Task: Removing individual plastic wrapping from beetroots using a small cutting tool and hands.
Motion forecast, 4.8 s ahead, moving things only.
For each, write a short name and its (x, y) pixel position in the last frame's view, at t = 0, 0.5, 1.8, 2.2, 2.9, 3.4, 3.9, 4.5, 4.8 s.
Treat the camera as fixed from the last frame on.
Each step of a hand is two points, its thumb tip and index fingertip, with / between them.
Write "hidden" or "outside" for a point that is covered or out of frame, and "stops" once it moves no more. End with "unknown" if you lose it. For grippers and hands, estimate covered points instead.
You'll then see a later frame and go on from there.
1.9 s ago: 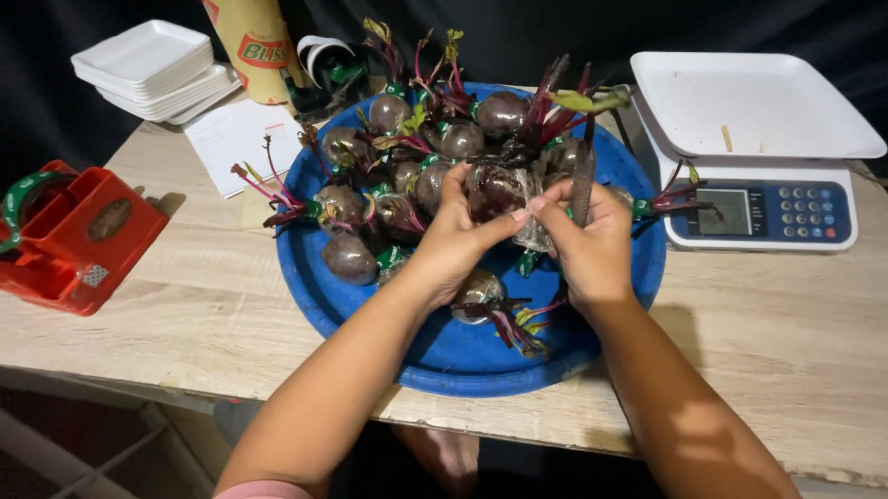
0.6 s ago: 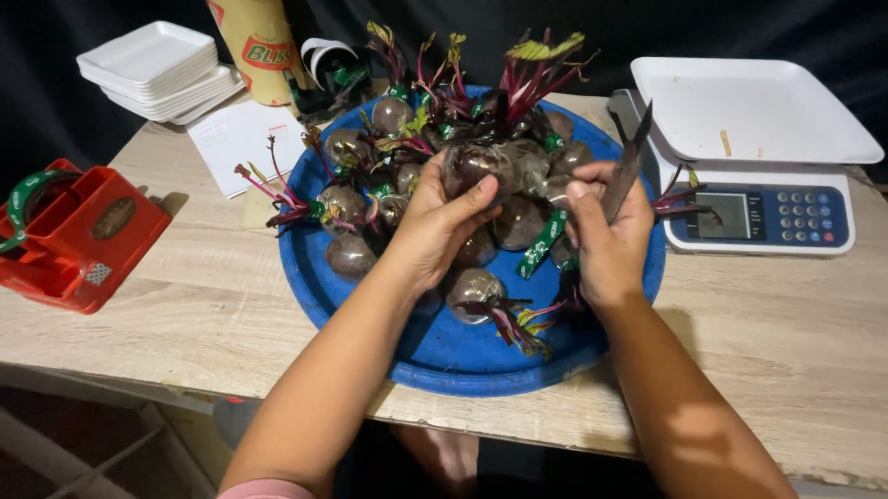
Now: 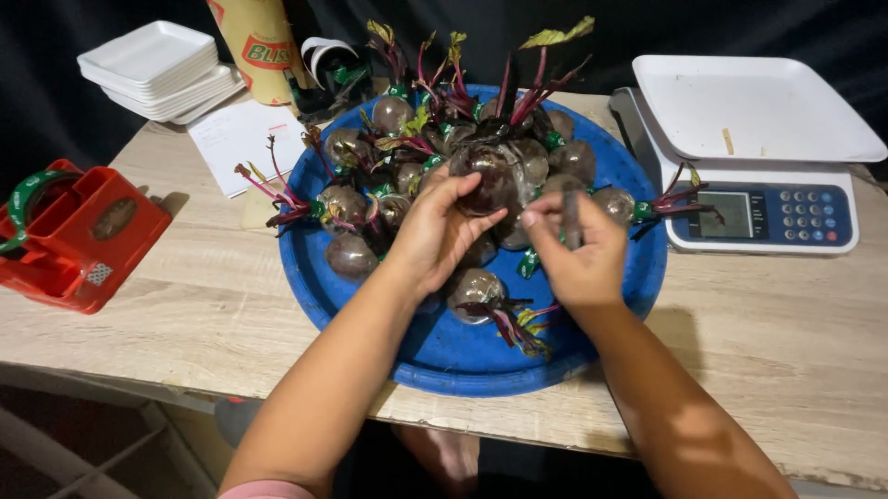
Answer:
beetroot with long purple stems: (487, 177) (482, 176) (476, 179) (474, 180) (483, 189) (479, 188) (473, 180) (465, 173) (458, 170)
green and clear utility knife: (570, 222) (568, 207) (558, 210) (552, 212) (559, 203) (581, 207) (560, 185) (544, 186) (539, 183)
clear plastic wrap: (519, 172) (491, 188) (484, 193) (482, 194) (493, 210) (490, 200) (482, 193) (476, 187) (470, 190)
left hand: (475, 177)/(476, 161) (447, 174)/(464, 159) (450, 171)/(465, 163) (452, 170)/(467, 164) (476, 181)/(472, 167) (475, 171)/(467, 177) (461, 160)/(459, 171) (457, 160)/(450, 161) (452, 157)/(439, 154)
right hand: (524, 210)/(529, 202) (560, 219)/(576, 183) (567, 204)/(560, 196) (561, 210)/(556, 200) (549, 213)/(569, 191) (582, 187)/(577, 183) (568, 208)/(566, 168) (552, 217)/(551, 171) (560, 206)/(548, 173)

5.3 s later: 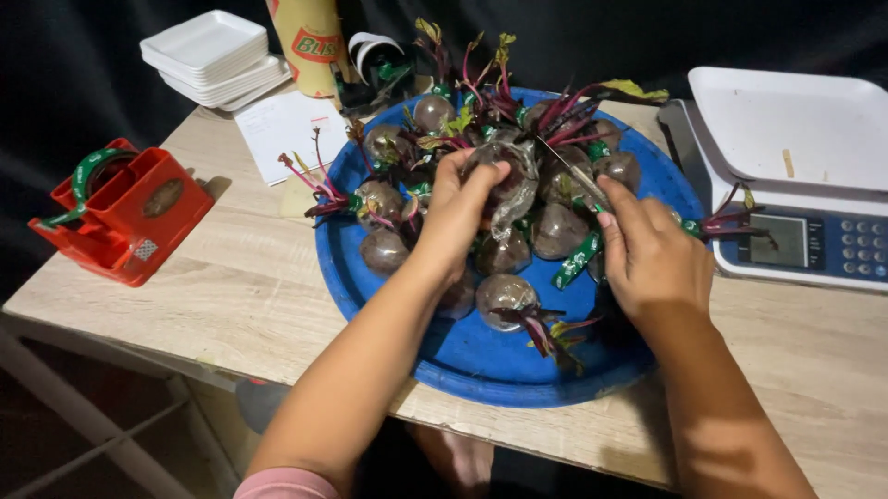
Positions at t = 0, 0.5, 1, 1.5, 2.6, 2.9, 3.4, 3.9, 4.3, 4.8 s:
beetroot with long purple stems: (499, 176) (509, 185) (506, 182) (504, 173) (492, 169) (495, 171) (524, 181) (494, 152) (496, 155) (501, 162)
green and clear utility knife: (588, 187) (580, 186) (579, 185) (579, 178) (617, 178) (622, 182) (606, 190) (579, 195) (585, 193) (590, 187)
clear plastic wrap: (513, 191) (525, 205) (523, 199) (522, 192) (510, 183) (510, 186) (548, 203) (523, 170) (526, 175) (532, 183)
left hand: (502, 165)/(481, 156) (516, 174)/(495, 168) (511, 171)/(490, 171) (506, 167)/(487, 162) (501, 151)/(503, 169) (499, 157)/(493, 156) (550, 202)/(503, 150) (525, 175)/(461, 129) (530, 179)/(464, 130) (540, 187)/(478, 136)
right hand: (607, 215)/(602, 181) (599, 216)/(595, 179) (598, 217)/(596, 182) (599, 216)/(599, 180) (625, 210)/(634, 176) (626, 212)/(632, 183) (623, 208)/(606, 197) (592, 218)/(602, 198) (595, 216)/(609, 196) (596, 217)/(621, 192)

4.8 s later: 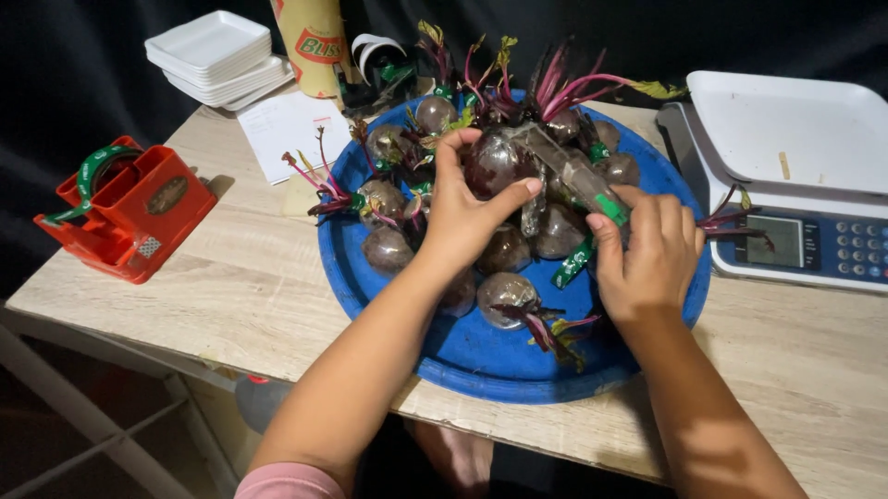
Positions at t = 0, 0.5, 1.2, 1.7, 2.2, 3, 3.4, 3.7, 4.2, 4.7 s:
beetroot with long purple stems: (501, 162) (492, 161) (497, 157) (496, 154) (502, 154) (492, 164) (503, 174) (511, 182) (512, 183) (514, 173)
green and clear utility knife: (588, 187) (620, 191) (591, 205) (585, 202) (585, 198) (598, 201) (593, 200) (594, 199) (591, 201) (602, 204)
clear plastic wrap: (531, 183) (522, 172) (527, 173) (528, 169) (534, 166) (524, 174) (520, 164) (524, 170) (521, 172) (544, 177)
left hand: (539, 186)/(478, 137) (521, 167)/(469, 143) (521, 171)/(472, 135) (520, 170)/(470, 137) (521, 167)/(480, 139) (527, 186)/(466, 144) (528, 206)/(484, 146) (521, 222)/(510, 159) (528, 219)/(494, 156) (537, 180)/(488, 157)
right hand: (594, 217)/(618, 193) (628, 207)/(632, 196) (603, 212)/(602, 204) (595, 215)/(596, 206) (588, 217)/(602, 200) (606, 222)/(611, 208) (599, 219)/(608, 206) (601, 217)/(612, 204) (599, 217)/(610, 204) (545, 241)/(573, 229)

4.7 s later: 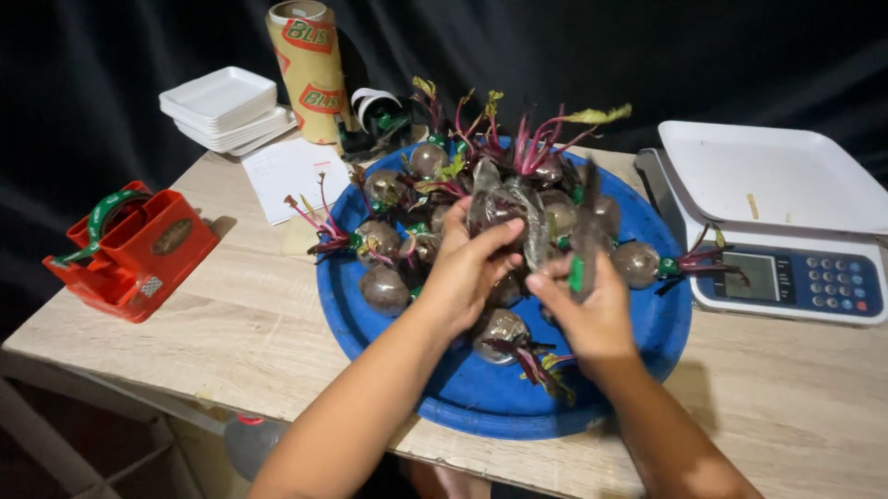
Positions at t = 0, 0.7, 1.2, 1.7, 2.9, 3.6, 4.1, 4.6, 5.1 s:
beetroot with long purple stems: (501, 215) (575, 242) (560, 248) (564, 249) (620, 221) (601, 232) (570, 242) (551, 224) (550, 228)
green and clear utility knife: (584, 243) (620, 242) (609, 243) (606, 260) (644, 258) (636, 244) (614, 245) (636, 241) (640, 239)
clear plastic wrap: (529, 219) (576, 231) (550, 240) (541, 241) (587, 238) (571, 260) (552, 283) (554, 265) (558, 270)
left hand: (522, 222)/(477, 200) (542, 233)/(536, 215) (529, 238)/(525, 233) (526, 240)/(525, 247) (543, 264)/(541, 267) (550, 249)/(539, 231) (569, 255)/(546, 224) (547, 235)/(523, 227) (553, 236)/(517, 220)
right hand: (532, 278)/(559, 266) (559, 247)/(586, 246) (540, 256)/(576, 255) (571, 253)/(574, 267) (655, 220)/(627, 236) (647, 228)/(604, 232) (607, 243)/(581, 251) (609, 237)/(602, 223) (576, 257)/(608, 231)

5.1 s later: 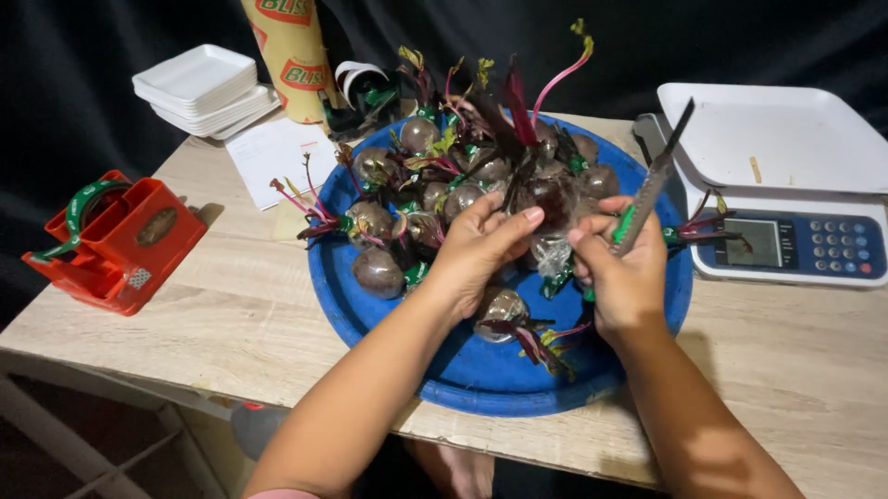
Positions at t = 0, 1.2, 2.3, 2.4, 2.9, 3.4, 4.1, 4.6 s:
beetroot with long purple stems: (544, 202) (517, 200) (580, 207) (582, 208) (640, 187) (582, 206) (559, 213) (512, 197)
green and clear utility knife: (638, 211) (636, 213) (642, 222) (635, 224) (691, 210) (643, 223) (627, 221) (627, 212)
clear plastic wrap: (554, 247) (567, 233) (545, 234) (538, 241) (567, 238) (565, 273) stops
left hand: (547, 211)/(510, 195) (531, 197)/(524, 196) (548, 241)/(529, 210) (537, 230)/(525, 213) (559, 255)/(550, 250) (544, 230)/(542, 202) (549, 220)/(548, 231) (504, 186)/(513, 203)
right hand: (573, 232)/(605, 203) (592, 233)/(611, 218) (596, 211)/(617, 219) (603, 208)/(613, 223) (661, 187)/(662, 208) (605, 209)/(618, 225) (568, 226)/(599, 221) (603, 237)/(603, 199)

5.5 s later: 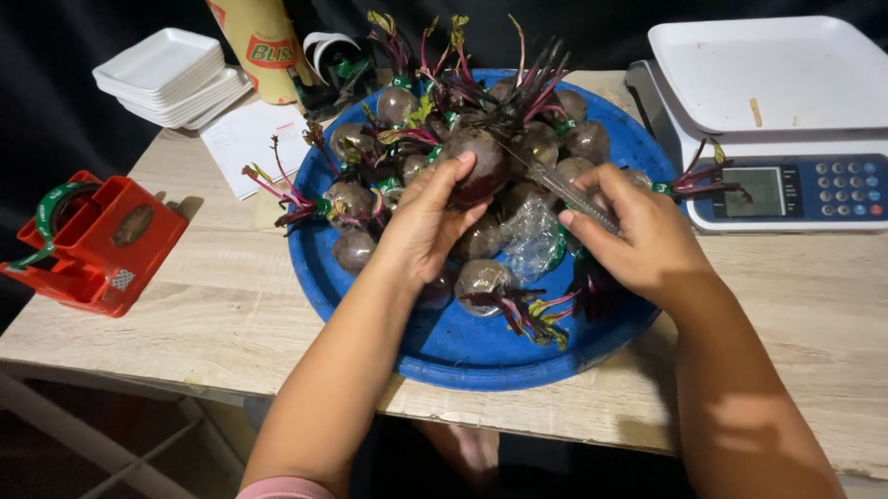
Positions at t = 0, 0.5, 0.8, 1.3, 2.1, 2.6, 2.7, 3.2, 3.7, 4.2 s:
beetroot with long purple stems: (473, 165) (473, 165) (469, 163) (462, 153) (463, 160) (465, 160) (465, 161) (453, 165) (444, 157) (459, 155)
green and clear utility knife: (570, 195) (592, 177) (569, 192) (548, 191) (547, 189) (548, 187) (547, 187) (566, 181) (590, 169) (554, 188)
left hand: (471, 153)/(469, 164) (476, 153)/(469, 161) (468, 151)/(469, 165) (466, 151)/(465, 135) (476, 154)/(456, 128) (490, 174)/(453, 128) (493, 180)/(451, 128) (471, 157)/(441, 135) (476, 173)/(425, 120) (492, 187)/(440, 117)
right hand: (576, 219)/(579, 191) (587, 197)/(593, 183) (561, 206)/(565, 181) (553, 214)/(558, 186) (549, 205)/(554, 183) (550, 203)/(555, 183) (550, 202)/(555, 184) (567, 198)/(571, 182) (604, 185)/(588, 182) (567, 202)/(557, 197)

